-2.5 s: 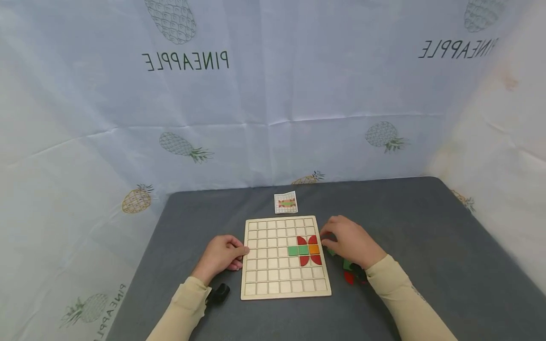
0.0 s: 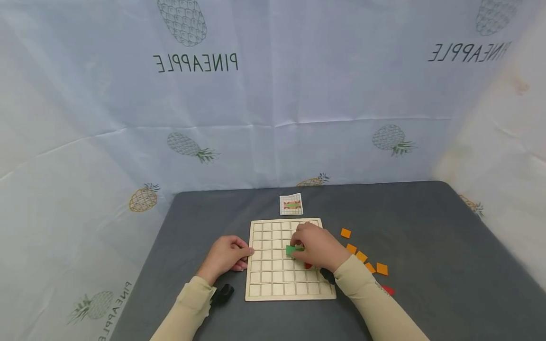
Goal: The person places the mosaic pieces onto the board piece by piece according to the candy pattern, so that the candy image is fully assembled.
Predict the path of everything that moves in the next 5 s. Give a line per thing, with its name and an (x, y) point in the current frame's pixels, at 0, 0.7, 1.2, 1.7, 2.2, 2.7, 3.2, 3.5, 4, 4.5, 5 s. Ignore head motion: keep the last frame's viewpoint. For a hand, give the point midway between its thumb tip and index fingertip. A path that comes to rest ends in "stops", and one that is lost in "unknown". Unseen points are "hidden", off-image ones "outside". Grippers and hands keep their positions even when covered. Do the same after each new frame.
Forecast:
green square tile: hidden hidden hidden (339, 253) (338, 254) (337, 257) (338, 257) (325, 250) (286, 249) (278, 253) (276, 254)
right hand: (291, 256) (288, 258) (300, 254) (343, 259) (343, 262) (343, 264) (343, 265) (329, 257) (289, 254) (280, 258) (279, 259)

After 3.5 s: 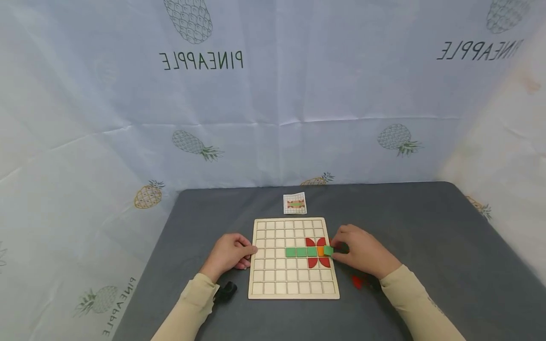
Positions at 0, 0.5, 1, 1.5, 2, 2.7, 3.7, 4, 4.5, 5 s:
green square tile: (328, 250) (289, 248) (281, 251) stops
orange square tile: (386, 270) (386, 270) (386, 270) (386, 270) (386, 270) (386, 270) (374, 256) (345, 242) (310, 237) (301, 240)
right hand: (333, 257) (292, 253) (284, 257) (282, 258) (305, 253) (386, 270) (377, 265) (349, 249) (311, 242) (302, 245)

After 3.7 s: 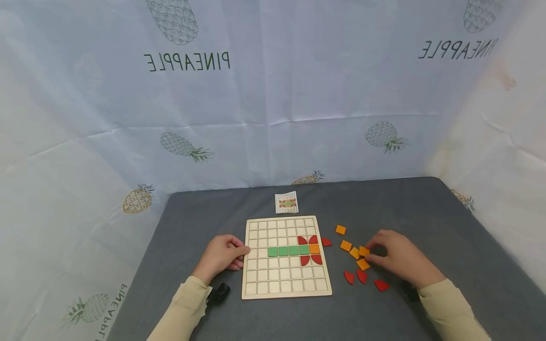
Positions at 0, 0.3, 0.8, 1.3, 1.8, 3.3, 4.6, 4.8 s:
orange square tile: (364, 251) (336, 238) (301, 235) (293, 238) stops
orange square tile: (340, 229) (340, 229) (340, 229) (340, 229) (340, 229) (340, 230) (320, 227) (302, 230)
right hand: (368, 260) (341, 245) (303, 240) (294, 244) (294, 244) (343, 233) (323, 233) (305, 235)

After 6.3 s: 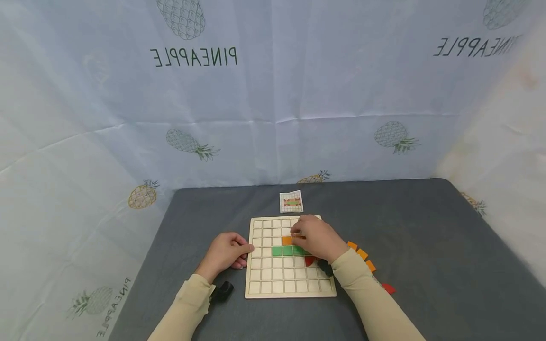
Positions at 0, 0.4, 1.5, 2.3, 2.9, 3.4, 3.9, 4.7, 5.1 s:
orange square tile: (370, 266) (370, 266) (371, 268) (321, 248) (301, 260) stops
right hand: (293, 242) (339, 247) (374, 276) (325, 255) (305, 265) (302, 266) (309, 262) (364, 264) (367, 262)

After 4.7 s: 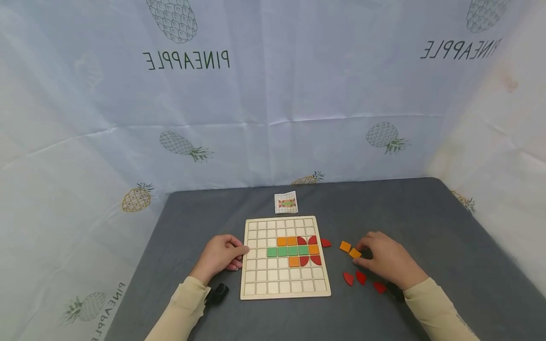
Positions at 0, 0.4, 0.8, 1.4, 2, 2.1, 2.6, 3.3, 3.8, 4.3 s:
orange square tile: (355, 253) (356, 253) (356, 251) (301, 250) (285, 260) stops
right hand: (357, 263) (360, 261) (361, 259) (305, 256) (290, 266) (288, 266) (287, 267) (302, 255) (344, 249) (360, 269)

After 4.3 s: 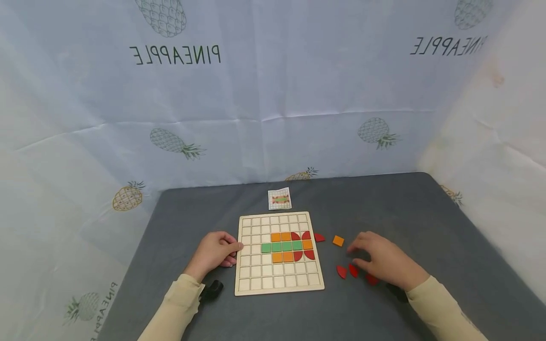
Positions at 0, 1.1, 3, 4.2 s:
red quarter-circle tile: (341, 272) (340, 271) (266, 237) (266, 239)
right hand: (352, 263) (341, 275) (267, 243) (307, 242)

